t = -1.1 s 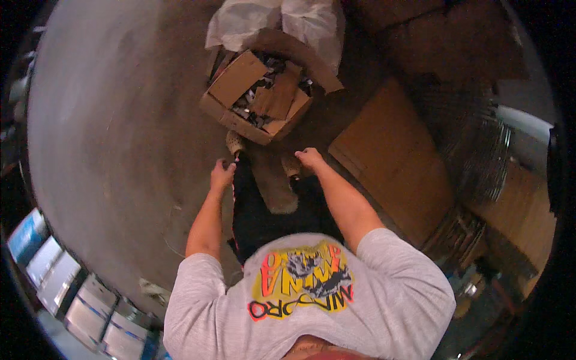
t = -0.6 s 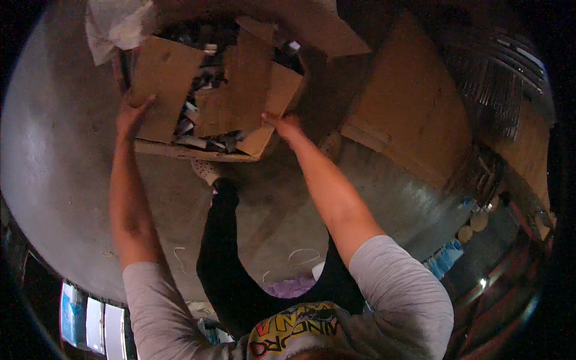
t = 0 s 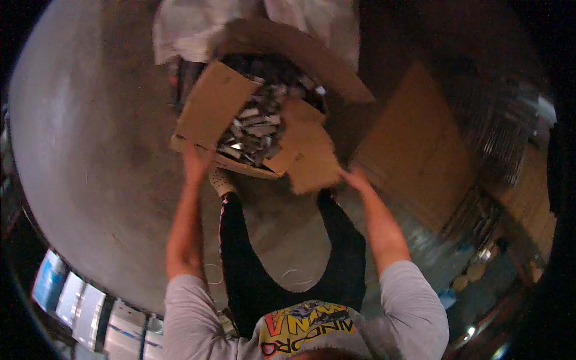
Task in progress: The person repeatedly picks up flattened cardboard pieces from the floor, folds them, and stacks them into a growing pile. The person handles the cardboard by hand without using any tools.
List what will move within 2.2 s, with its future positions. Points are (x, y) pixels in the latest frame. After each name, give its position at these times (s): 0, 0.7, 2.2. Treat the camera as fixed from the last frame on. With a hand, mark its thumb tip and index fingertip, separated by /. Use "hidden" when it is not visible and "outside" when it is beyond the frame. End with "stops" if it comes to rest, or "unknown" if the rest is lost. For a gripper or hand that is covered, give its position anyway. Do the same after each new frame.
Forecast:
torn brown cardboard piece: (306, 149) (264, 123) (173, 322)
left hand: (212, 151)/(193, 136) (221, 259)/(215, 254) (191, 304)/(191, 301)
right hand: (335, 171)/(346, 165) (292, 126)/(300, 108) (346, 264)/(353, 253)

